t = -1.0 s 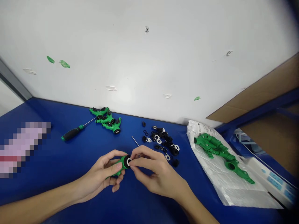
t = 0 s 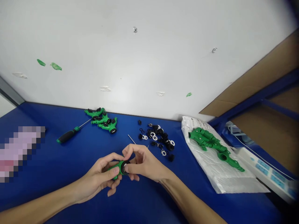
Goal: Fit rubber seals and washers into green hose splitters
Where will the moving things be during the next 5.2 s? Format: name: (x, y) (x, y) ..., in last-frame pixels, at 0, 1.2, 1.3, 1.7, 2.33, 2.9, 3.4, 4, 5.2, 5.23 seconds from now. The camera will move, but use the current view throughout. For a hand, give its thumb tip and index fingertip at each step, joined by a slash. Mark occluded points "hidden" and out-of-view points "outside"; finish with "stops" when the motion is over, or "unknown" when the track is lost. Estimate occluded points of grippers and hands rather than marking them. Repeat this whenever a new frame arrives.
green Y-shaped hose splitter: (118, 168) (117, 163) (116, 163) (112, 158) (114, 157) (114, 161) (112, 157) (113, 162) stops
white washer: (125, 167) (124, 164) (123, 163) (119, 155) hidden hidden hidden hidden hidden hidden
black valve knob: (140, 136) (140, 136) (140, 136) (140, 136) (140, 136) (140, 136) (141, 134) (117, 155) stops
left hand: (122, 166)/(126, 163) (119, 163)/(125, 157) (119, 162)/(125, 156) (119, 164)/(120, 150) (117, 152)/(117, 150) (120, 157)/(116, 147) (108, 142)/(116, 146) (112, 148)/(116, 148) (114, 154)/(119, 153) (114, 152)/(119, 152)
right hand: (122, 170)/(127, 161) (120, 164)/(125, 159) (119, 164)/(124, 159) (150, 145)/(144, 144) (147, 146)/(146, 151) (148, 146)/(144, 149) (141, 136)/(138, 135) (120, 159)/(120, 160) (116, 163)/(114, 162) (117, 162)/(114, 160)

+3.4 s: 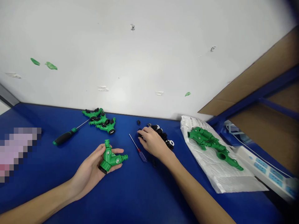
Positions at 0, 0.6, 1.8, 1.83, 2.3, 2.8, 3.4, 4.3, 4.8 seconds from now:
green Y-shaped hose splitter: (110, 159) (111, 163) (112, 164) (112, 163) (114, 169) (113, 165) stops
black valve knob: (140, 134) (114, 156) (113, 159) (114, 158) (113, 160) (114, 157) (117, 157) (114, 156) (114, 156)
left hand: (107, 144)/(114, 147) (110, 150)/(115, 149) (113, 155)/(118, 154) (113, 154)/(118, 153) (115, 153)/(121, 153) (116, 156)/(119, 152) (118, 162)/(121, 149) (115, 155)/(116, 154) (115, 155)/(117, 156)
right hand: (140, 137)/(137, 135) (119, 161)/(119, 162) (115, 165)/(113, 164) (116, 164)/(113, 162) (125, 160)/(112, 159) (119, 163)/(112, 157) (120, 163)/(115, 167) (150, 146)/(145, 144) (142, 149)/(142, 152)

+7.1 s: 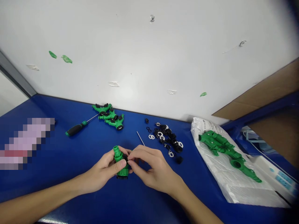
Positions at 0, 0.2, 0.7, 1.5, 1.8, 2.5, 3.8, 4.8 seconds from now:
green Y-shaped hose splitter: (121, 163) (121, 161) (117, 150) stops
black valve knob: (125, 159) (124, 157) (121, 146) (120, 147) stops
small metal screw: (128, 160) (126, 157) (122, 146) (122, 147) (124, 151) stops
small screwdriver with red and clear handle: (142, 140) (142, 140) (151, 139) (151, 146) (153, 146) (150, 146) (150, 149) (151, 150)
left hand: (126, 159)/(130, 158) (125, 157)/(128, 156) (121, 146)/(123, 145) (121, 147)/(123, 146) (122, 150)/(125, 150) stops
right hand: (128, 161)/(126, 165) (136, 151)/(139, 160) (157, 142)/(154, 139) (161, 149)/(157, 148) (160, 144)/(157, 145) (157, 151)/(153, 145) (158, 146)/(152, 145) (153, 154)/(151, 151)

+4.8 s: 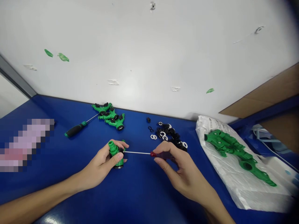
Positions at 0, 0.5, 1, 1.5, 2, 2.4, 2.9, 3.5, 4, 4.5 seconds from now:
small screwdriver with red and clear handle: (152, 154) (154, 159) (152, 155) (154, 158) (152, 158) (152, 158) (152, 159) (152, 156) (151, 157) (150, 160)
right hand: (155, 157)/(153, 153) (157, 156)/(159, 163) (155, 156)/(154, 157) (157, 158)/(155, 160) (156, 160)/(152, 158) (153, 164)/(151, 159) (155, 160)/(154, 162) (154, 161)/(152, 153) (152, 160)/(150, 156) (148, 162)/(148, 161)

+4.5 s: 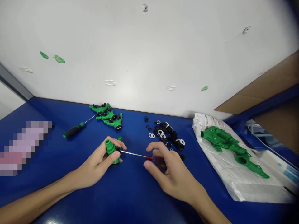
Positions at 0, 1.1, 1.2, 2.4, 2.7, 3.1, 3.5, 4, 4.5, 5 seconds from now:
green Y-shaped hose splitter: (113, 152) (113, 147) (113, 147) (122, 167) (122, 171) (121, 169) (120, 167) (122, 165) (119, 178) (120, 182)
black valve knob: (118, 150) (114, 142) (114, 143) (125, 176) (127, 179) (125, 177) (124, 175) (122, 176) (118, 178) (118, 178)
small screwdriver with red and clear handle: (148, 157) (140, 147) stops
black valve knob: hidden hidden hidden (130, 158) (131, 161) (129, 159) (129, 158) (129, 160) (129, 170) (138, 195)
left hand: (118, 150)/(120, 150) (115, 141)/(116, 141) (116, 142)/(117, 142) (119, 176)/(123, 140) (124, 185)/(119, 142) (124, 180)/(120, 142) (122, 173)/(120, 140) (118, 161)/(124, 141) (119, 154)/(138, 160) (119, 151)/(136, 167)
right hand: (146, 160)/(147, 159) (141, 147)/(140, 142) (151, 141)/(149, 137) (127, 166)/(131, 159) (125, 168)/(134, 168) (125, 166)/(133, 169) (126, 165)/(127, 158) (134, 161)/(126, 157) (143, 167)/(125, 171) (140, 169)/(127, 166)

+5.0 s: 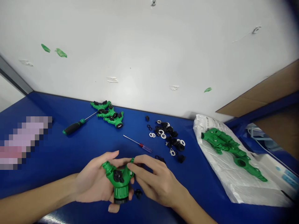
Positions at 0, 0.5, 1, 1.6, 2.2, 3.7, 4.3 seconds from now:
green Y-shaped hose splitter: (120, 180) (115, 155) (119, 172) (118, 174) (120, 163) (118, 173) (117, 175)
black valve knob: (118, 176) (113, 152) (118, 170) (117, 174) hidden (119, 172) (118, 170)
black valve knob: (138, 194) (134, 180) (129, 167) (127, 171) (128, 159) (128, 167) (126, 171)
left hand: (120, 149)/(136, 166) (113, 134)/(127, 144) (118, 144)/(133, 158) (122, 154)/(134, 166) (119, 169)/(122, 140) (122, 149)/(132, 165) (120, 146)/(131, 165)
right hand: (141, 167)/(128, 164) outside/(128, 217) (132, 169)/(126, 166) (137, 168)/(126, 173) (127, 163)/(127, 165) (139, 169)/(126, 167) (137, 172)/(124, 170)

